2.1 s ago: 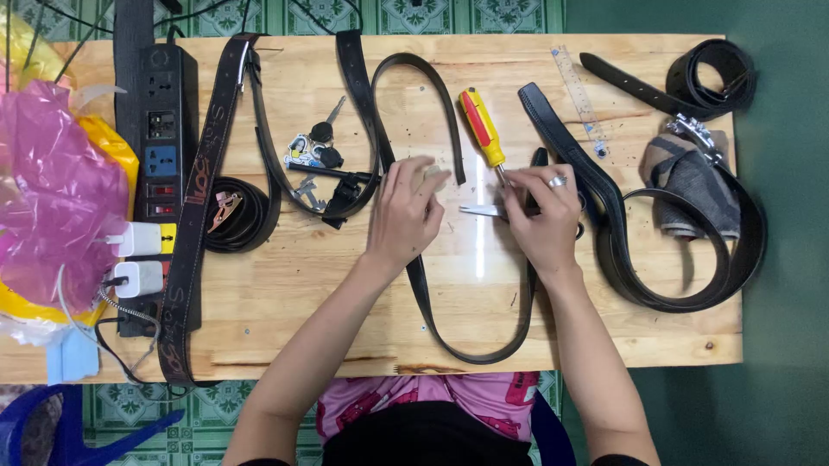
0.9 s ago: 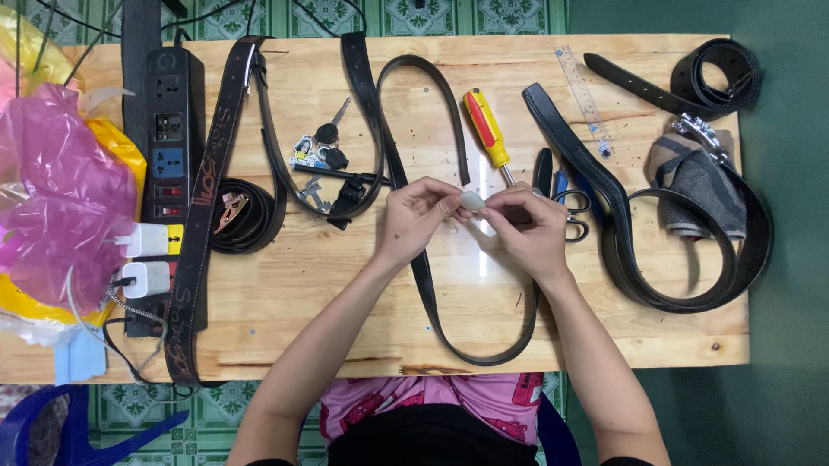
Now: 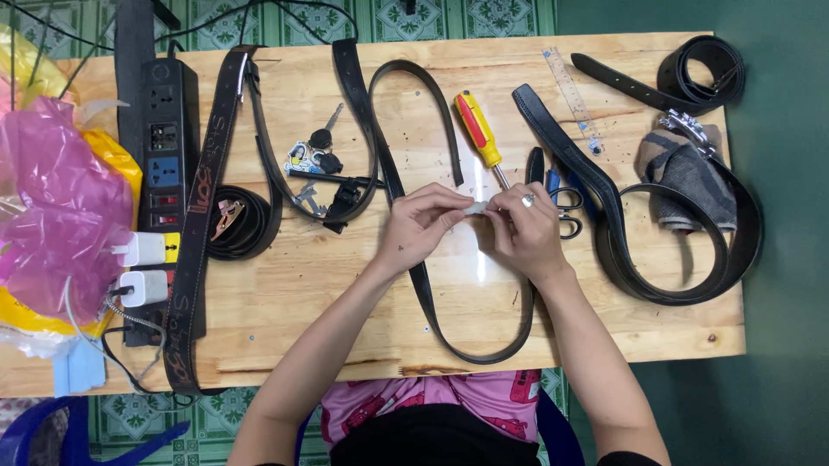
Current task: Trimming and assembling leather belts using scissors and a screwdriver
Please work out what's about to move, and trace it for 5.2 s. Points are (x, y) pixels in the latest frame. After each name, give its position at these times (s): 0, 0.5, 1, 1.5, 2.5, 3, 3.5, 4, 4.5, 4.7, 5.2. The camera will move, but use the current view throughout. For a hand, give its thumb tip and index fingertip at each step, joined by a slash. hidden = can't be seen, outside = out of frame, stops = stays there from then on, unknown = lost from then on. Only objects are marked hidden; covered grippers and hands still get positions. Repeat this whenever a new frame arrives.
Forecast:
yellow and red screwdriver: (479, 135) (479, 135) (479, 135) (479, 135) (575, 110) (589, 150) (547, 220) (550, 227) (557, 189) (541, 183) (526, 187)
black-handled scissors: (563, 214) (563, 214) (563, 214) (563, 214) (516, 210) (503, 219) stops
small pale gray leather piece: (475, 208) (495, 230) (471, 280) (472, 253) (446, 189) (441, 180) (437, 175) (434, 176) (426, 176) stops
left hand: (466, 211)/(470, 200) (481, 225)/(487, 218) (501, 260)/(495, 245) (491, 259)/(493, 243) (451, 199)/(436, 172) (441, 190)/(431, 170) (436, 191)/(422, 161) (438, 192)/(427, 161) (434, 190)/(422, 162) stops
right hand: (484, 204)/(489, 211) (479, 204)/(488, 207) (509, 180)/(513, 167) (506, 186)/(510, 180) (540, 172)/(543, 181) (510, 183)/(590, 153) (519, 211)/(513, 200) (569, 227)/(532, 199) (554, 175)/(558, 170) (528, 174)/(551, 164) (531, 193)/(546, 178)

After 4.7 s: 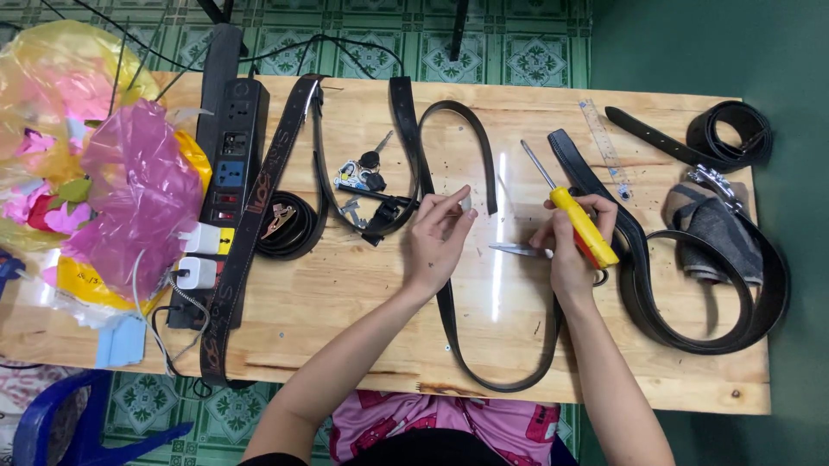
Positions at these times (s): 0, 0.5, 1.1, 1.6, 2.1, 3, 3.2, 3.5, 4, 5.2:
yellow and red screwdriver: (574, 216) (560, 217) (567, 215) (567, 216) (559, 219) (568, 192) (545, 197) (536, 199) stops
small pale gray leather piece: (465, 201) (461, 203) (455, 199) (462, 195) (459, 193) (477, 210) stops
left hand: (469, 214)/(463, 188) (466, 213)/(461, 187) (466, 210)/(453, 181) (471, 208)/(460, 176) (465, 203)/(456, 177) (483, 220)/(480, 191) (491, 229)/(487, 198) stops
right hand: (562, 207)/(583, 200) (564, 224)/(579, 212) (587, 211)/(589, 210) (602, 210)/(588, 206) (571, 220)/(583, 212) (561, 201)/(584, 219) (544, 213)/(551, 220) (538, 213)/(537, 211) (517, 236)/(519, 231) (508, 229)/(507, 228)

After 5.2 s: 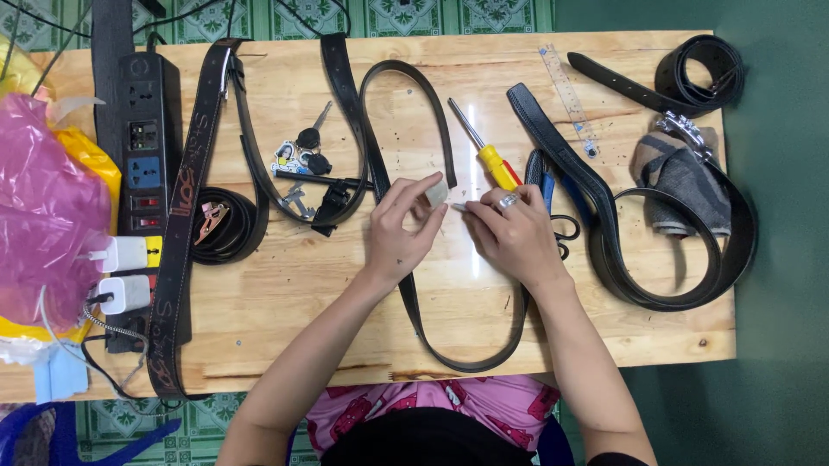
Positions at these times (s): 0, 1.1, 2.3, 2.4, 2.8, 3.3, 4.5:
black-handled scissors: (505, 217) (525, 280) (428, 196) (428, 194) (439, 205) (435, 211) (423, 206)
small pale gray leather piece: (437, 193) (405, 190) (418, 176) (420, 179) (438, 194) (431, 192) (412, 186)
left hand: (442, 204)/(440, 174) (415, 198)/(402, 168) (417, 187)/(413, 172) (418, 188)/(416, 175) (435, 201)/(433, 182) (431, 201)/(430, 182) (401, 187)/(406, 170)
right hand: (466, 209)/(464, 209) (548, 289)/(546, 275) (450, 240)/(469, 197) (443, 238)/(464, 206) (430, 242)/(468, 228) (426, 241)/(465, 237) (428, 233)/(464, 241)

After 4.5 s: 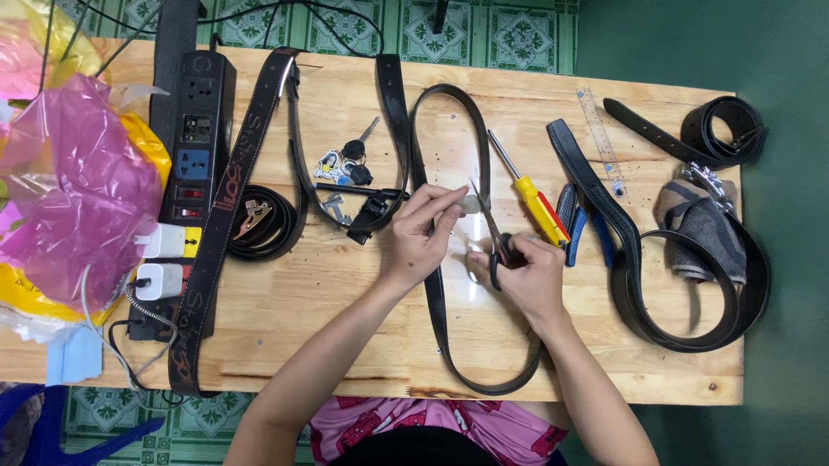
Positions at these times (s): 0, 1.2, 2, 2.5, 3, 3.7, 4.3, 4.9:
black-handled scissors: (491, 225) (493, 235) (487, 236) (485, 234) (485, 235) (487, 239) stops
small pale gray leather piece: (469, 205) (478, 221) (464, 217) (460, 212) (458, 213) (460, 218) (473, 234) (462, 227)
left hand: (457, 205)/(465, 190) (474, 222)/(467, 209) (468, 225)/(460, 199) (463, 216)/(459, 201) (464, 218)/(460, 200) (469, 223)/(463, 208) (478, 241)/(473, 224) (470, 234)/(467, 220)
right hand: (469, 251)/(503, 262) (461, 259)/(498, 253) (462, 264)/(498, 264) (457, 260)/(494, 264) (461, 264)/(499, 268) (460, 267)/(498, 269) stops

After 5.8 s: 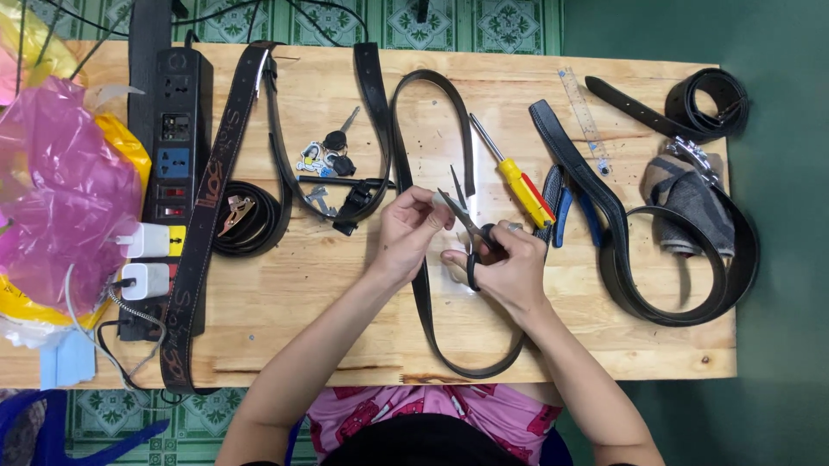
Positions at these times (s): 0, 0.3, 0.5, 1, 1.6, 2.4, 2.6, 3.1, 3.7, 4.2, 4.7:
small pale gray leather piece: (440, 201) (438, 198) (435, 194) (448, 209) (450, 209) (442, 199) (447, 197) (456, 203) (459, 210) (455, 206) (452, 202)
left hand: (446, 207)/(443, 205) (448, 205)/(443, 199) (446, 202)/(439, 191) (459, 215)/(455, 205) (460, 218)/(454, 208) (451, 207)/(448, 193) (454, 208)/(445, 187) (456, 208)/(452, 194) (460, 214)/(457, 202) (454, 210)/(452, 199) (451, 208)/(448, 195)

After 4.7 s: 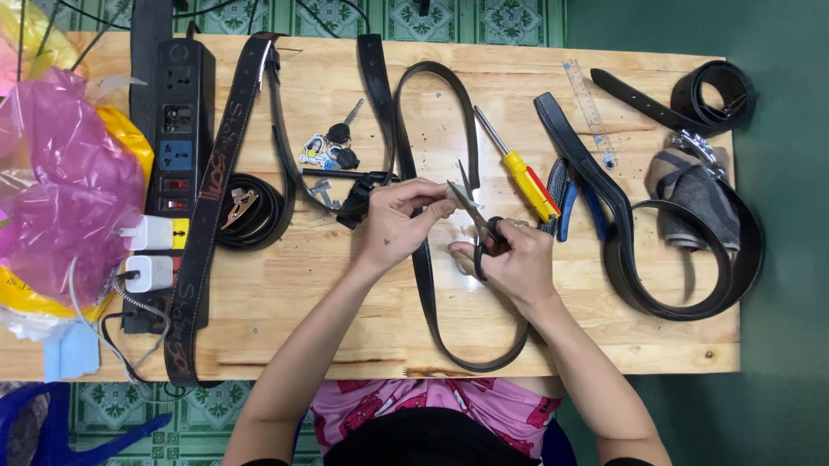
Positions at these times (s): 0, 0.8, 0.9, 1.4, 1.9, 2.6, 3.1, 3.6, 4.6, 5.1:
small pale gray leather piece: (457, 194) (469, 212) (469, 209) (462, 202) (453, 188) (468, 200) (470, 205) (467, 202) (452, 198) (452, 202)
left hand: (456, 201)/(453, 187) (471, 213)/(470, 207) (471, 211)/(470, 205) (460, 208)/(459, 194) (452, 194)/(454, 178) (470, 212)/(464, 190) (471, 214)/(468, 196) (467, 212)/(466, 193) (462, 213)/(452, 187) (456, 204)/(448, 192)
right hand: (451, 246)/(492, 249) (457, 246)/(496, 241) (455, 248)/(494, 245) (456, 242)/(493, 250) (468, 230)/(510, 227) (459, 239)/(499, 228) (461, 243)/(499, 227) (458, 241)/(495, 236) (455, 241)/(492, 234) (454, 252)/(489, 242)

